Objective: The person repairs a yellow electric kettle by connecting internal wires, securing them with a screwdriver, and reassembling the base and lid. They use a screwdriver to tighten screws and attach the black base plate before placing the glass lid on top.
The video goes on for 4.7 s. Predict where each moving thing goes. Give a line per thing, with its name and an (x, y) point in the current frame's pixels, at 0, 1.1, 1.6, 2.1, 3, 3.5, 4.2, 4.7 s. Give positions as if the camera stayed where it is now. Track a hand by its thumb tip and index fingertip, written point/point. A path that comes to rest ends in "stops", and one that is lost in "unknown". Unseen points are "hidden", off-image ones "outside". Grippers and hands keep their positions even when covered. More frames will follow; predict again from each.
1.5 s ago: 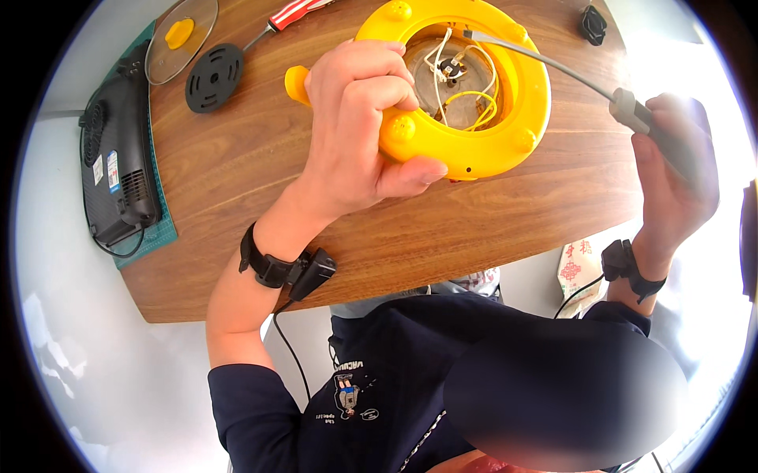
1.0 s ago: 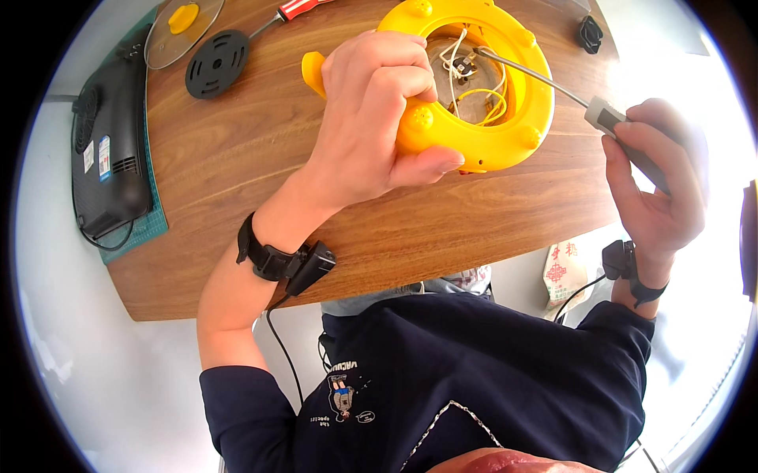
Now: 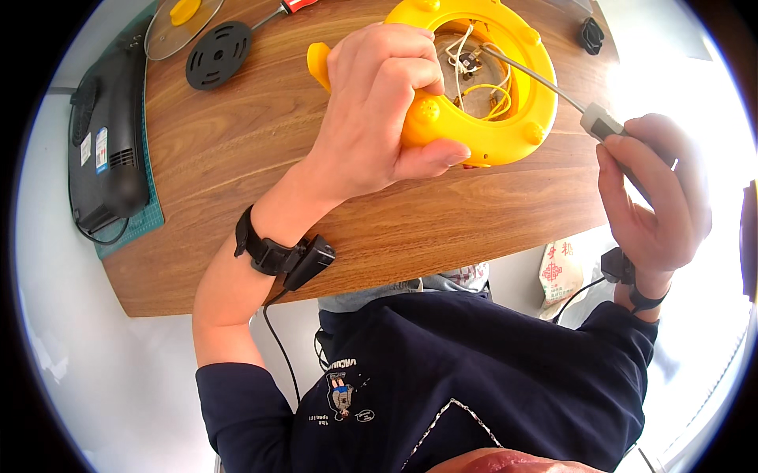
yellow electric kettle: (470, 74) (470, 75) (470, 75) (467, 74) (432, 61) (420, 61) stops
gray-handled screwdriver: (593, 118) (590, 120) (591, 107) (609, 74) (520, 44) (510, 62) (498, 62) (498, 62)
left hand: (469, 155)/(434, 81) (469, 155)/(432, 79) (469, 150)/(432, 77) (465, 150)/(427, 77) (385, 96)/(402, 73) (348, 70)/(359, 52) (248, 59)/(211, 29) (249, 57)/(209, 36)
right hand: (613, 146)/(617, 139) (609, 149)/(614, 145) (617, 143)/(623, 135) (635, 97)/(638, 81) (534, 52)/(517, 42) (502, 64)/(503, 49) (485, 76)/(490, 51) (485, 75)/(490, 51)

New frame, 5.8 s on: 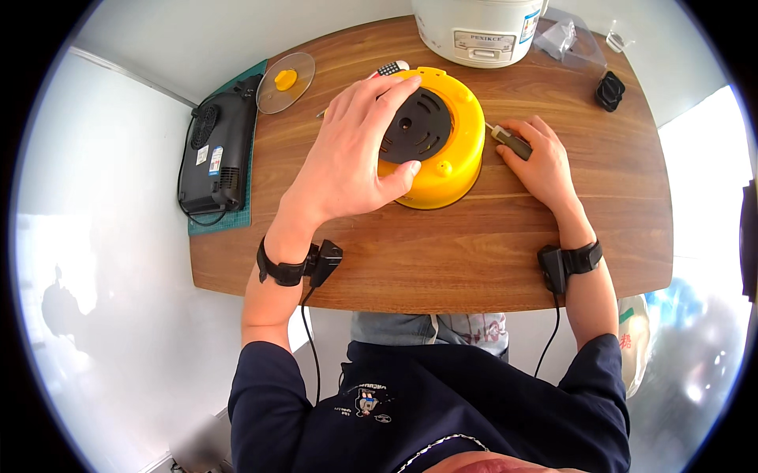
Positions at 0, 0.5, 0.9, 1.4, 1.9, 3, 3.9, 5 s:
yellow electric kettle: (425, 137) (425, 137) (425, 135) (382, 160) (394, 149) (404, 147) stops
black round base plate: (409, 124) (422, 125) (419, 125) (369, 155) (389, 140) (396, 136) stops
small metal screw: hidden hidden hidden (444, 84) (444, 84) (409, 61) (388, 132) (385, 133)
left hand: (402, 160)/(419, 85) (423, 159)/(437, 94) (412, 146)/(430, 107) (332, 160)/(380, 149) (329, 140)/(345, 96) (341, 134)/(363, 100) stops
right hand: (505, 148)/(505, 127) (504, 149)/(505, 128) (505, 149)/(506, 129) (505, 151)/(506, 130) (502, 125)/(509, 118) (431, 70)/(419, 60) (405, 130)/(393, 121) (401, 131)/(393, 124)

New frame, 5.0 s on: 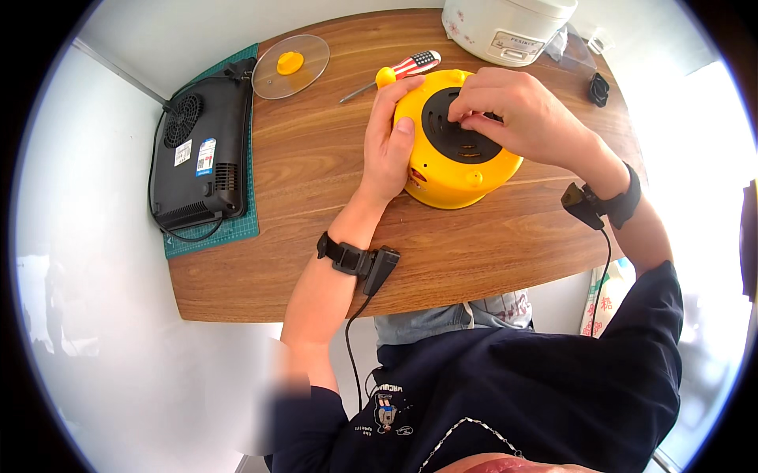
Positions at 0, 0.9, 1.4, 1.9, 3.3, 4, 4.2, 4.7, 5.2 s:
American flag screwdriver: (405, 67) (405, 67) (405, 67) (404, 68) (512, 48) (489, 56) (493, 59) (490, 70) (486, 66)
left hand: (409, 117)/(421, 87) (408, 117)/(420, 86) (407, 117)/(419, 87) (407, 116)/(416, 84) (399, 119)/(412, 85) (397, 120)/(406, 83) (398, 119)/(407, 82) (396, 118)/(407, 83) (399, 109)/(402, 71)
right hand: (469, 122)/(463, 115) (476, 120)/(472, 114) (467, 114)/(474, 106) (438, 63)/(425, 50) (552, 4)/outside (513, 7)/outside (520, 7)/outside (528, 21)/outside (511, 31)/outside

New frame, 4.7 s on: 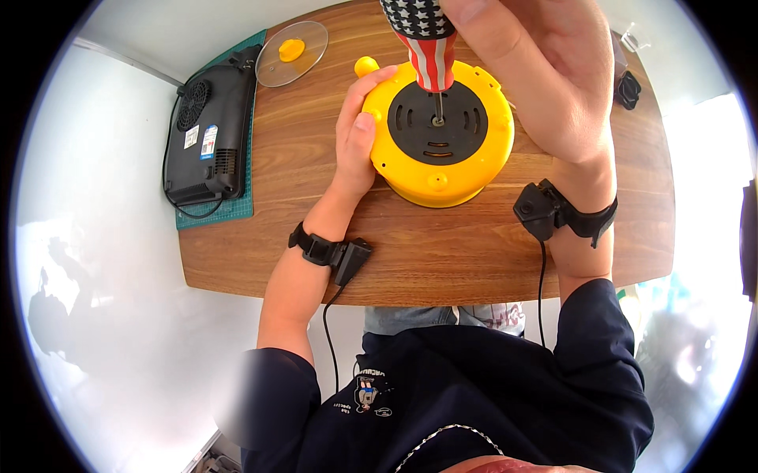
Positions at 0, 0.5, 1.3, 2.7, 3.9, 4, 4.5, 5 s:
American flag screwdriver: (431, 59) (433, 55) (436, 60) (446, 56) (454, 54) (455, 53) (444, 55) (438, 47)
left hand: (369, 112)/(392, 73) (372, 103)/(376, 62) (502, 91)/outside (472, 52)/outside (464, 77)/(459, 9) (468, 73)/(460, 5) (494, 66)/outside (461, 75)/(456, 15)
right hand: outside (450, 7)/outside outside outside (432, 8)/outside (426, 13)/outside (465, 11)/outside outside

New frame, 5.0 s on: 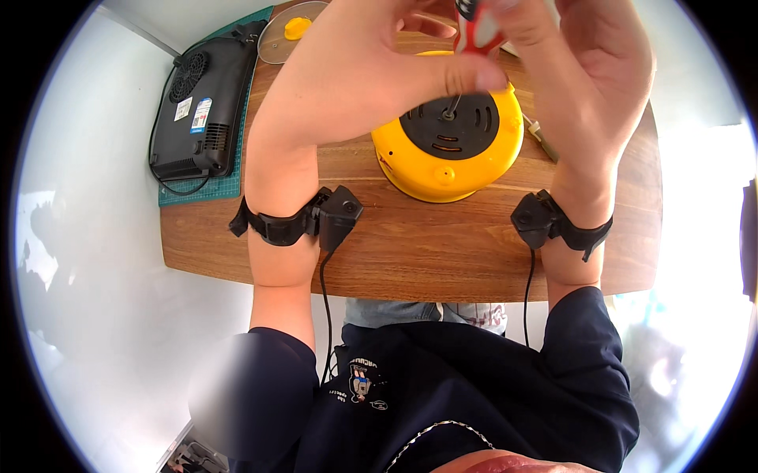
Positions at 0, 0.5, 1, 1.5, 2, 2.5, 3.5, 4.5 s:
American flag screwdriver: (476, 40) (479, 45) (485, 36) (496, 50) (486, 48) (467, 50) (471, 56) (491, 48)
left hand: (494, 72)/(497, 14) (519, 51)/outside (492, 68)/outside (506, 79)/outside (500, 76)/outside (481, 71)/outside (470, 67)/(473, 27) (494, 71)/(496, 20)

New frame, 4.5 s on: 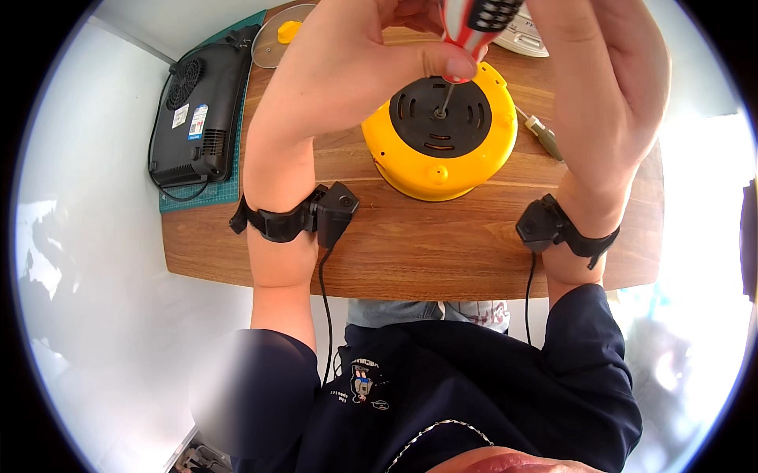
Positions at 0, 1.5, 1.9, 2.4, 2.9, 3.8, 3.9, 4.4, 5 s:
American flag screwdriver: (467, 43) (459, 57) (449, 61) (453, 60) (450, 65) (450, 72) (451, 59) (463, 67) (461, 58)
left hand: (474, 66)/(474, 14) (467, 102)/(472, 26) (418, 159)/(450, 85) (418, 164)/(454, 91) (421, 165)/(436, 92) (417, 169)/(435, 93) (427, 155)/(444, 95) (414, 165)/(437, 87) (424, 159)/(454, 86)
right hand: outside outside outside outside outside (421, 8)/outside (427, 6)/outside outside (451, 11)/outside

